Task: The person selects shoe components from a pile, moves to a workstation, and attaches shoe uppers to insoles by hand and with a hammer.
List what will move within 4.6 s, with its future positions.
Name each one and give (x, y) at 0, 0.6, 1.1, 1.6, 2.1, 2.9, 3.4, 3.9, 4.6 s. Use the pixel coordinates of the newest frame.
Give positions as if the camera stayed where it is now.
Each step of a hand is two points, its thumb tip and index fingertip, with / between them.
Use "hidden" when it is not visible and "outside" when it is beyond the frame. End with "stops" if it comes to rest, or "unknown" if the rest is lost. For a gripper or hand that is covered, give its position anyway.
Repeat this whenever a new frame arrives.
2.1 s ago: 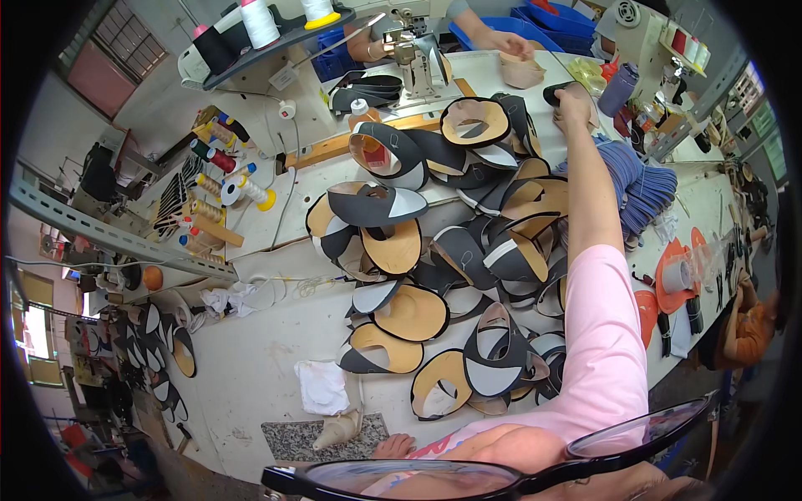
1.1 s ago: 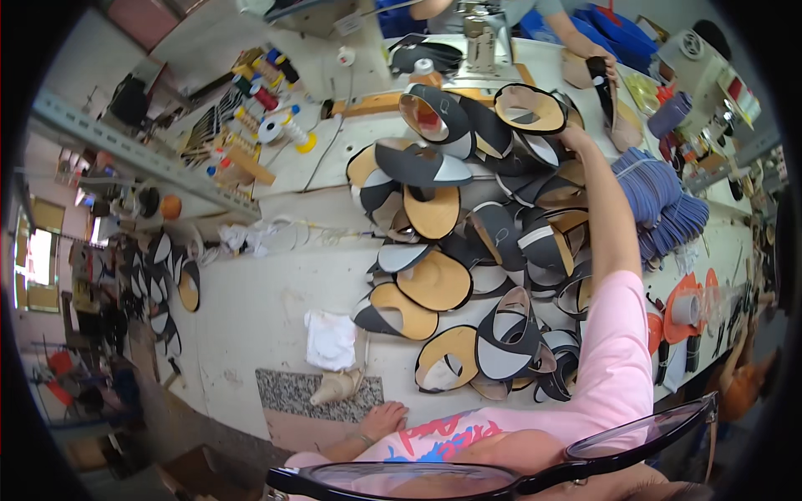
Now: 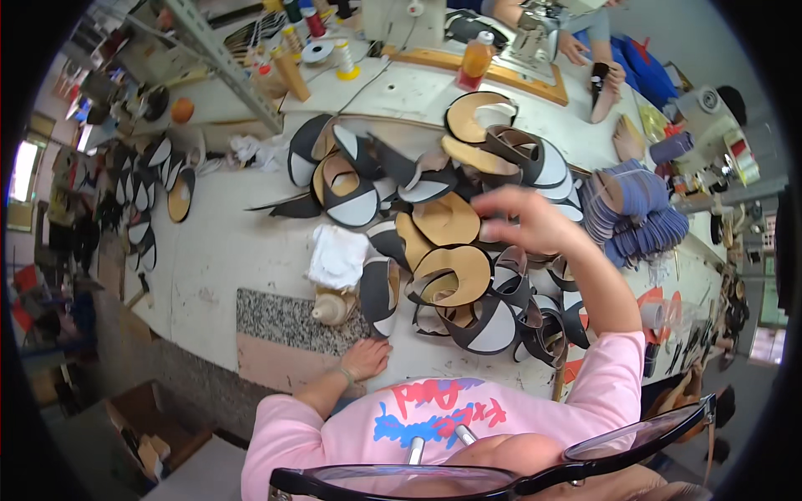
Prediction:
black and white upper with tan lining: (480, 116) (480, 126) (525, 234) stops
black and white upper with tan lining: hidden hidden (583, 265) (583, 265) (578, 266) (575, 250) (572, 270) stops
right hand: (487, 234)/(478, 205) (507, 131)/(517, 120) (581, 282)/(591, 265) (556, 398)/(556, 400) (563, 293)/(598, 278) (567, 284)/(592, 265) (474, 324)/(510, 271) (568, 420)/(561, 426) (526, 401)/(506, 401)

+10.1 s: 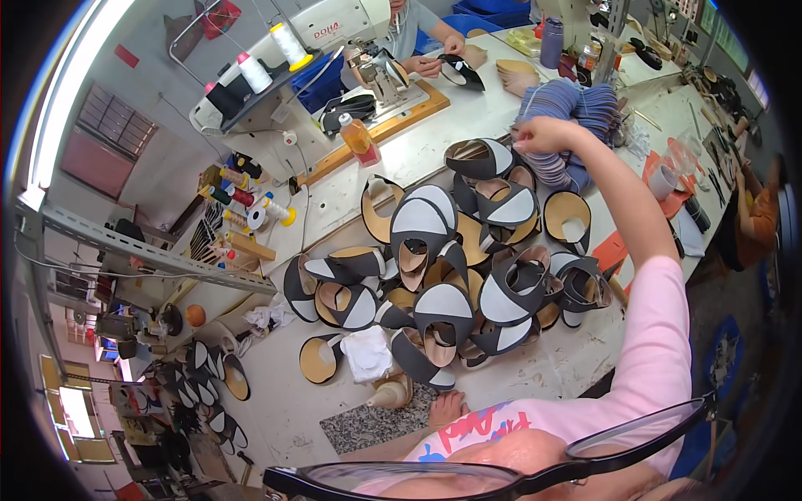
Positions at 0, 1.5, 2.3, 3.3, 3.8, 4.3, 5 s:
black and white upper with tan lining: (479, 158) (480, 233) stops
black and white upper with tan lining: (581, 283) (581, 283) (581, 283) (581, 283) (581, 283) (580, 289) (592, 356)
left hand: (464, 405)/(462, 393) (464, 399)/(462, 388) outside unknown
right hand: (520, 148)/(525, 146) (499, 248)/(497, 229) (509, 362)/(506, 348) (497, 412)/(494, 390) (557, 330)/(563, 308) (581, 304)/(586, 269) (566, 332)/(578, 297)

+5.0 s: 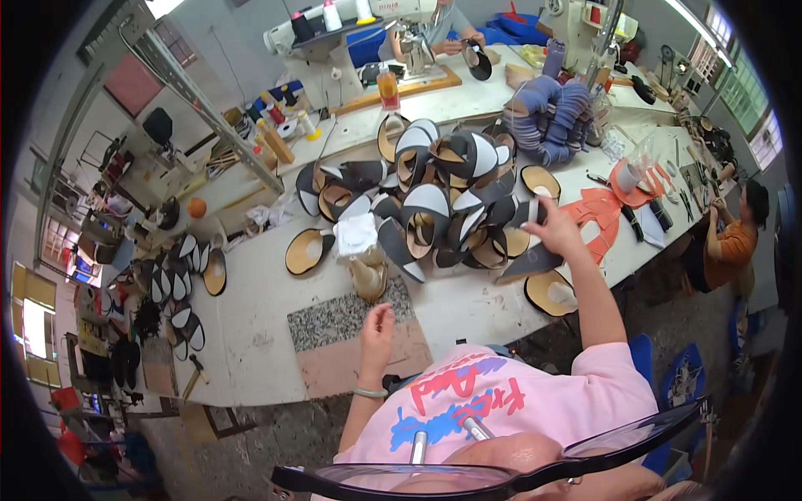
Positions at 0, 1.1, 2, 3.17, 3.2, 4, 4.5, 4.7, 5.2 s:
glossy black shoe upper: (476, 60) (476, 60) (465, 48) (466, 288) (466, 292) (439, 330) (351, 385) (296, 408) (236, 430)
left hand: (386, 312)/(386, 307) (384, 244)/(374, 232) (410, 252)/(405, 246) (456, 320)/(459, 312) (455, 321)/(460, 313) (440, 354)/(439, 342) (365, 387)/(372, 375) (323, 410)/(328, 398) (254, 426)/(265, 425)
right hand: (526, 229)/(537, 206) (460, 110)/(465, 109) (469, 67)/(476, 62) (477, 317)/(472, 311) (476, 320)/(471, 315) (458, 335)/(450, 339) (389, 369)/(384, 378) (343, 388)/(339, 397) (282, 431)/(283, 431)

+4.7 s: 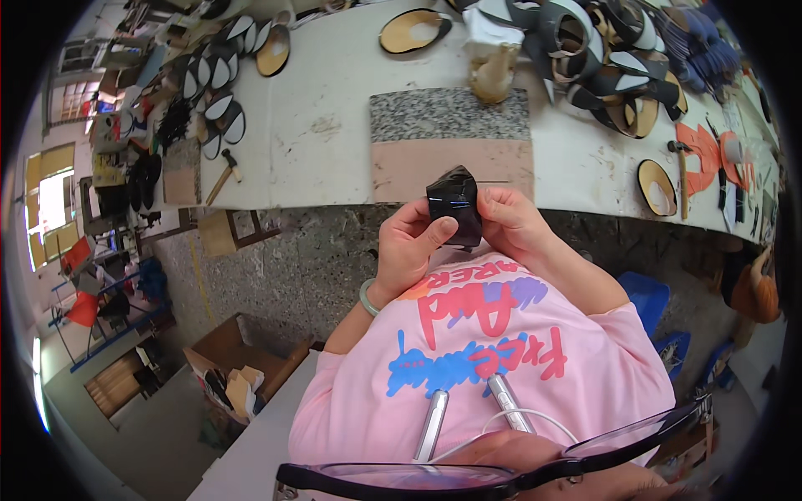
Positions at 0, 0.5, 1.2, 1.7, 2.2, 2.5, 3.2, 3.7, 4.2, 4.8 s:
glossy black shoe upper: (454, 208) (330, 233) (318, 246) (349, 243) (359, 243) (307, 237) (230, 263) (192, 213) (152, 206) (158, 192)
left hand: (445, 219)/(452, 203) (317, 235)/(332, 233) (303, 216)/(321, 228) (327, 212)/(349, 222) (331, 242)/(345, 253) (301, 255)/(311, 256) (233, 285)/(232, 280) (189, 235)/(195, 232) (163, 216)/(162, 217) (160, 204)/(156, 208)
right hand: (481, 193)/(465, 205) (357, 245)/(356, 244) (344, 222)/(335, 238) (375, 218)/(366, 239) (370, 246)/(357, 241) (314, 256)/(307, 251) (236, 280)/(233, 275) (193, 233)/(194, 226) (211, 191)/(213, 187) (197, 194)/(193, 180)

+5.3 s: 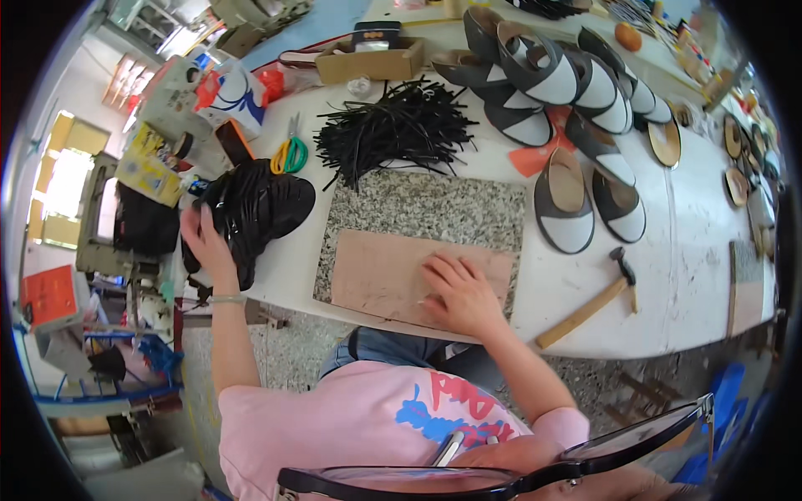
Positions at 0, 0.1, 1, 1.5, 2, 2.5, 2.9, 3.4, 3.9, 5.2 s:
black and white upper with tan lining: (564, 203) (564, 203) (564, 203) (574, 189) (443, 280) (449, 285) (446, 301) (435, 295) (403, 254) (378, 289)
left hand: (209, 212)/(197, 208) (228, 190)/(225, 165) unknown
right hand: (430, 303)/(432, 270) (434, 299)/(440, 263) (458, 271)/(470, 242) (559, 204)/(575, 188) (495, 248)/(465, 256) (384, 296)/(401, 274) (385, 296)/(398, 284) (394, 289)/(396, 272) (437, 288)/(410, 256) (362, 328)/(366, 305)

